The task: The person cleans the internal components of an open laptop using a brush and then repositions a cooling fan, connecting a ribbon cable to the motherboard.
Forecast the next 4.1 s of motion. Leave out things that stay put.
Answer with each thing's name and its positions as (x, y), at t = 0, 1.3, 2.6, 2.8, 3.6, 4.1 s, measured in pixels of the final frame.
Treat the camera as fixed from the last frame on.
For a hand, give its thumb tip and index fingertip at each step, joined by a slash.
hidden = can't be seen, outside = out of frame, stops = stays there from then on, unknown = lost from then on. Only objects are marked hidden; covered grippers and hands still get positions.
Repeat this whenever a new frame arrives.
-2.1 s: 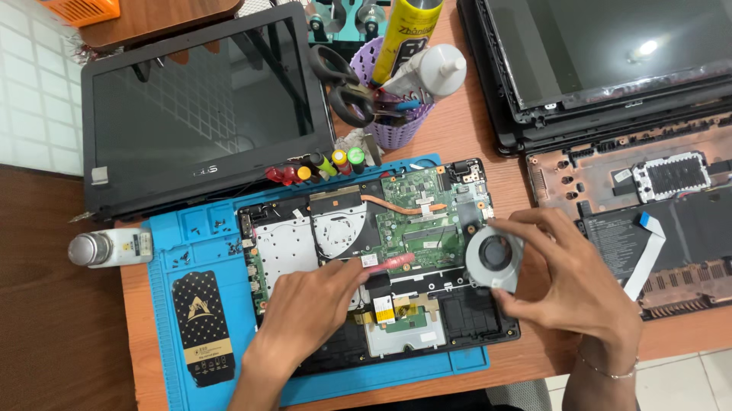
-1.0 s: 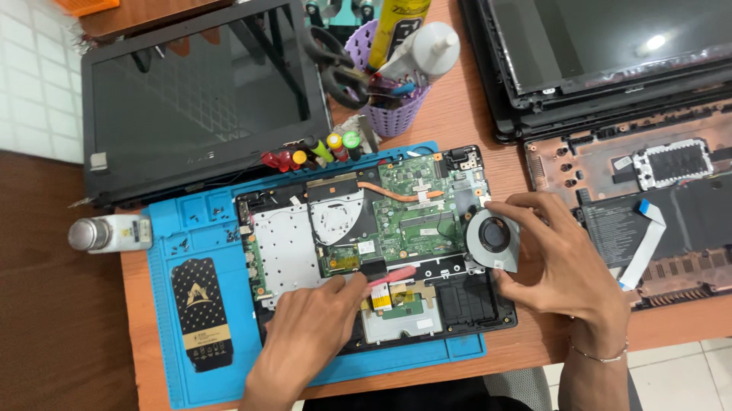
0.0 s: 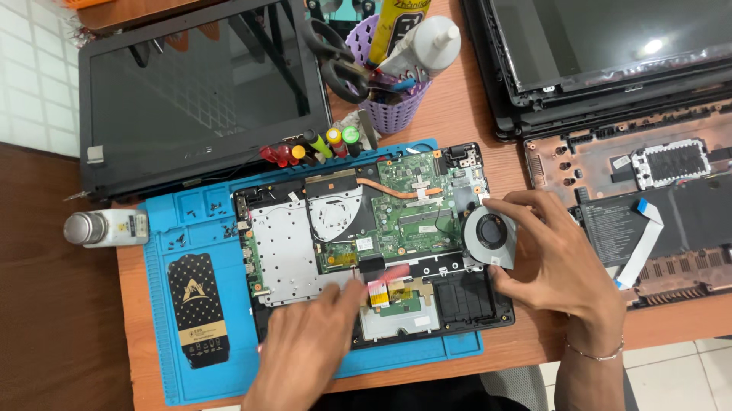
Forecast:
pink toothbrush: (379, 280) (375, 280) (405, 274) (410, 272) (429, 269) (423, 280)
silver laptop cooling fan: (489, 235) (491, 234) (496, 227) (498, 226) (501, 222) (498, 220)
left hand: (340, 310)/(351, 285) (334, 309)/(349, 284) (371, 294)/(371, 287) (378, 293)/(380, 285) (390, 290)/(403, 277) (383, 305)/(393, 280)
right hand: (494, 272)/(491, 204) (494, 270)/(493, 202) (496, 265)/(499, 196) (499, 264)/(502, 194) stops

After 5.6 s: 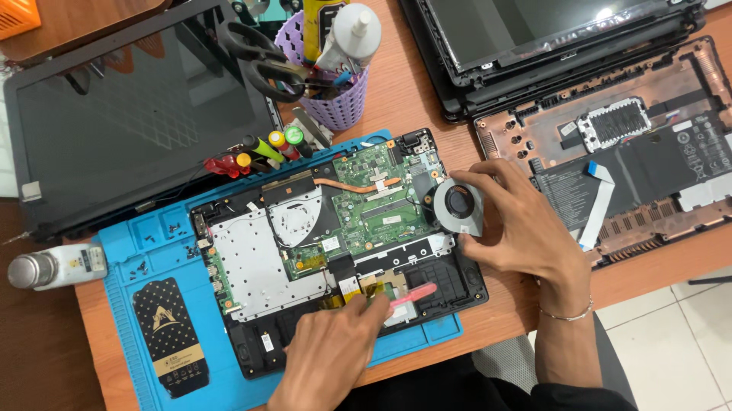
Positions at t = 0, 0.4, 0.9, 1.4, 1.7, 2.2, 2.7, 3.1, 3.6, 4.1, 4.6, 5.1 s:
pink toothbrush: (404, 299) (402, 292) (410, 280) (420, 295) (410, 302) (420, 330) (430, 340) (430, 324) (422, 327) (434, 325) (436, 325) (436, 337)
left hand: (369, 316)/(372, 308) (380, 307)/(367, 308) (382, 298)/(379, 294) (381, 317)/(386, 303) (377, 324)/(378, 317) (387, 346)/(390, 331) (393, 355)/(402, 340) (387, 347)/(402, 322) (380, 356)/(392, 332) (402, 347)/(404, 334) (402, 347)/(405, 334) (402, 357)/(406, 339)

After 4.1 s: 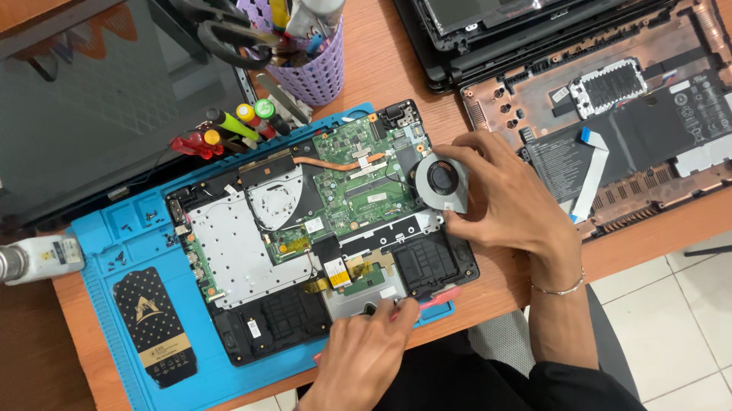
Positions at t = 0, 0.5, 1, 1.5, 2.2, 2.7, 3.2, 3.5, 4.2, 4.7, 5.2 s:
pink toothbrush: (428, 304) (430, 304) (430, 316) (376, 323) (365, 308) (372, 286) (386, 307) (357, 302) (336, 328) (324, 332) (313, 345)
silver laptop cooling fan: (441, 182) (441, 184) (440, 184) (439, 185) (435, 188) (433, 192) (434, 192) (432, 194) (430, 192) (414, 211) (388, 248)
left hand: (396, 327)/(397, 314) (396, 327)/(399, 314) (396, 338)/(400, 319) (352, 344)/(348, 332) (346, 324)/(339, 317) (354, 305)/(343, 305) (368, 321)/(359, 320) (337, 321)/(331, 321) (320, 339)/(308, 348) (308, 343)/(294, 359) (298, 356)/(288, 368)
right hand: (451, 219)/(443, 150) (449, 221)/(442, 151) (447, 220)/(441, 153) (449, 221)/(440, 154) (444, 222)/(432, 156) (442, 224)/(428, 159) (443, 226)/(429, 161) (441, 227)/(428, 161) (443, 226)/(428, 162) (427, 241)/(406, 179) (406, 279)/(374, 220)

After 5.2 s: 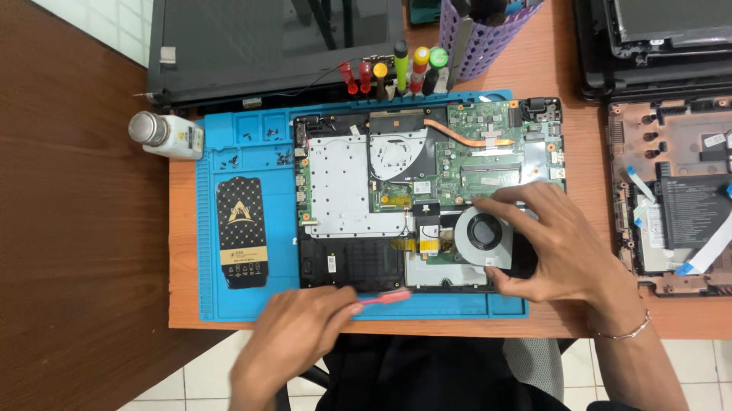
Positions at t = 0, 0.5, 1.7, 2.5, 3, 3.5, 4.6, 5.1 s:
pink toothbrush: (374, 300) (379, 303) (339, 307) (320, 311) (320, 295) (321, 300) (328, 267) (338, 277)
left hand: (359, 305)/(343, 312) (362, 306)/(349, 314) (320, 317)/(321, 320) (303, 322)/(301, 324) (300, 304)/(291, 334) (305, 304)/(301, 321) (316, 273)/(301, 290) (321, 281)/(309, 298)

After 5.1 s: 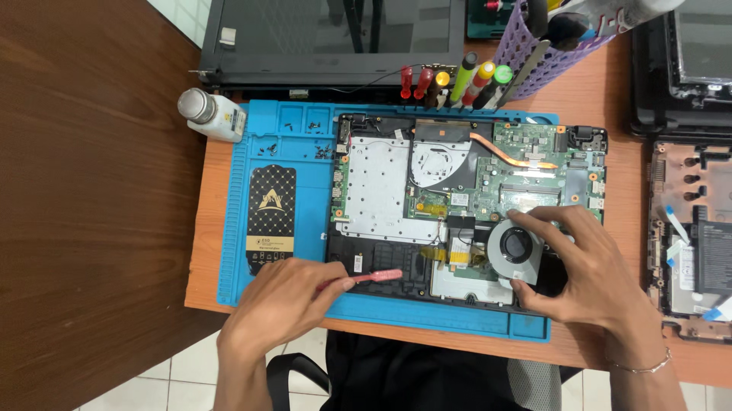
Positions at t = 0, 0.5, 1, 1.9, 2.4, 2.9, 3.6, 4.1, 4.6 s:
pink toothbrush: (365, 277) (374, 273) (367, 291) (374, 270) (370, 268) (380, 273) (388, 278) (389, 274) (400, 276)
left hand: (348, 279)/(333, 294) (360, 277)/(349, 287) (355, 294)/(330, 308) (361, 274)/(341, 289) (355, 273)/(337, 285) (367, 276)/(350, 285) (374, 279)/(355, 294) (373, 276)/(353, 287) (386, 277)/(367, 288)

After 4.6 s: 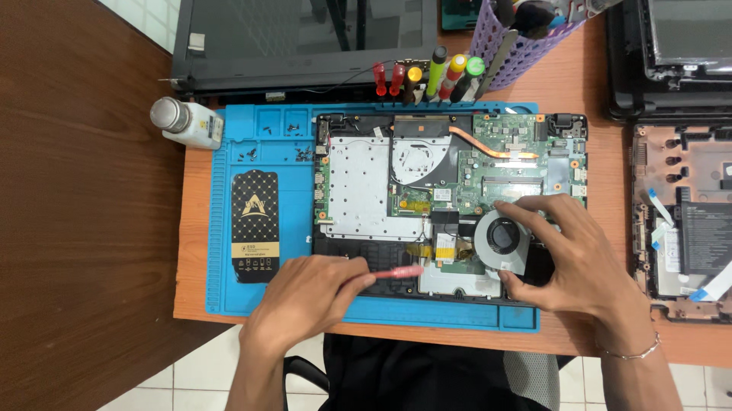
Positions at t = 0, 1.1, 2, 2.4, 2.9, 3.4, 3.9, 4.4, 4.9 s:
pink toothbrush: (384, 274) (374, 307) (389, 305) (424, 317) (381, 311) (390, 316) (413, 310) (421, 318) (411, 310)
left hand: (370, 276)/(352, 289) (362, 308)/(343, 317) (379, 310)/(357, 317) (410, 323)/(390, 323) (363, 319)/(344, 331) (376, 318)/(356, 327) (399, 316)/(376, 321) (401, 326)/(387, 325) (399, 318)/(375, 320)

